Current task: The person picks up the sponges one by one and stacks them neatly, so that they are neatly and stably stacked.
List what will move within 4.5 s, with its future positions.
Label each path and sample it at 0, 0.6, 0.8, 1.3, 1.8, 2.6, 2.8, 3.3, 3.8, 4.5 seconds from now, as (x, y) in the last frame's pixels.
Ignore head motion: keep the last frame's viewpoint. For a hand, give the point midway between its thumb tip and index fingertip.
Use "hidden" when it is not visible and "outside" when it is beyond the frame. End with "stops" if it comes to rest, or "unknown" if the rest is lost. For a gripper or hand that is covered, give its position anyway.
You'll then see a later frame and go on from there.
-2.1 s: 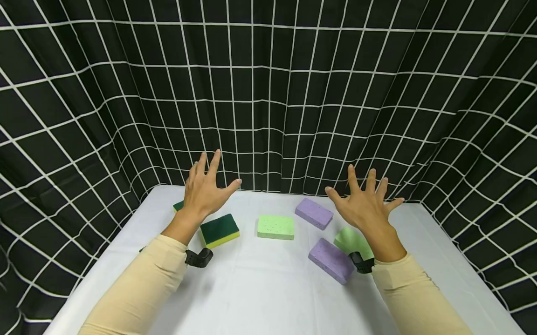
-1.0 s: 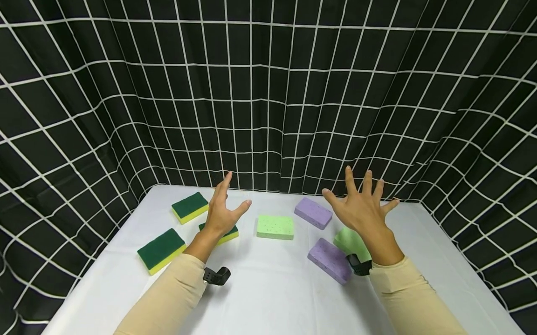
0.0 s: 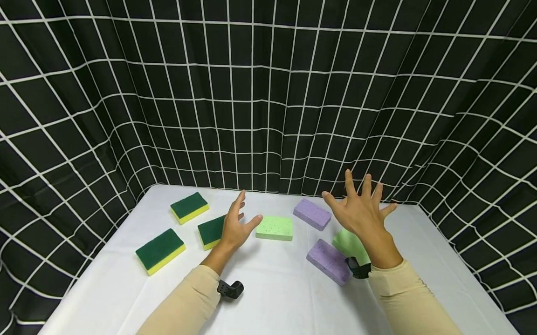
left hand: (258, 202) (265, 210) (265, 212) (269, 217) (267, 222) (268, 223) unknown

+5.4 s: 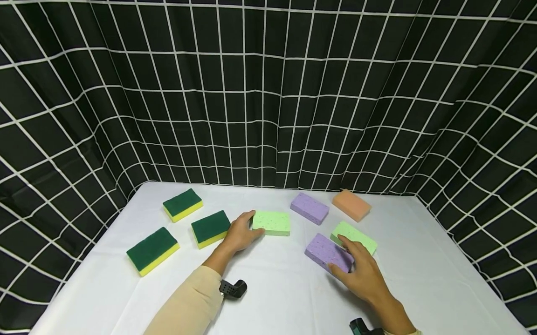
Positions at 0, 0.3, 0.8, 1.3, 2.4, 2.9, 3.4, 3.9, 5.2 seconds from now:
purple sponge: (328, 255) (329, 255) (329, 251) (330, 244) (327, 226) (317, 214) (303, 208) (294, 203) (276, 208)
right hand: (338, 251) (337, 256) (341, 253) (345, 249) (344, 231) (333, 218) (320, 212) (308, 206) (290, 208)

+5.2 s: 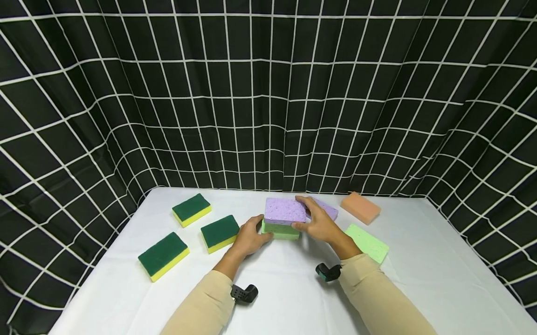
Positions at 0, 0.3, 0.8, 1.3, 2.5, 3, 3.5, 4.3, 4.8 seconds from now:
purple sponge: (285, 211) (283, 214) (282, 219) stops
right hand: (299, 211) (296, 213) (295, 218) (295, 219) (295, 220) (296, 218) (300, 207) (322, 206) (339, 212)

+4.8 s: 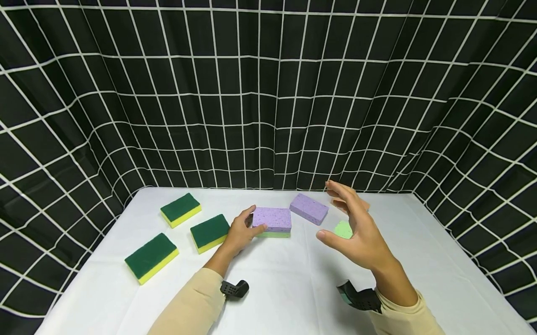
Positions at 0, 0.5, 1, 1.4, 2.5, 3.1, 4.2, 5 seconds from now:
light green sponge: (344, 231) (344, 231) (344, 231) (344, 231) (344, 231) (344, 231) (361, 243) (365, 239)
right hand: (328, 209) (346, 209) (375, 216) (388, 216) (382, 221) (377, 229) (369, 242) (373, 239)

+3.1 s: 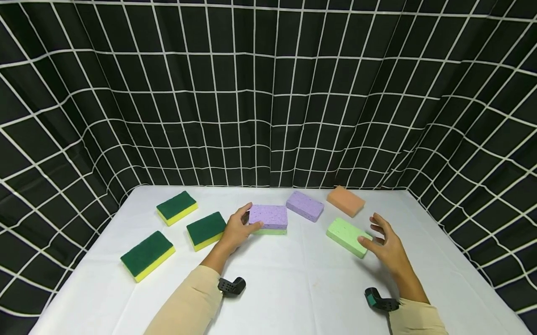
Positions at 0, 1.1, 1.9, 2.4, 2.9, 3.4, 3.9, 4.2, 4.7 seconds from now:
light green sponge: (349, 237) (353, 237) (357, 233) (360, 227) (361, 223) (367, 220) (365, 219) (362, 220) (346, 220)
right hand: (372, 225) (364, 239) (368, 235) (370, 229) (371, 226) (372, 223) (370, 220) (366, 220) (360, 217)

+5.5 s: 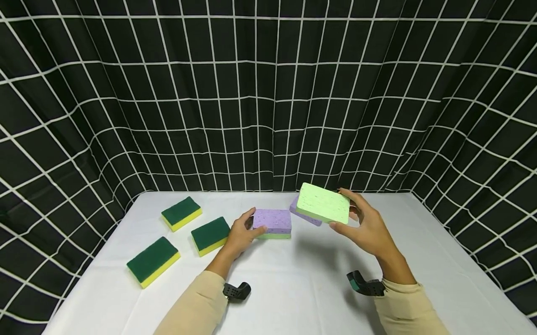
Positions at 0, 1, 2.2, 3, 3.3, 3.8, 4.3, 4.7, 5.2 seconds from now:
light green sponge: (323, 204) (292, 200) (276, 210) (274, 213) stops
right hand: (340, 207) (310, 202) (291, 209) stops

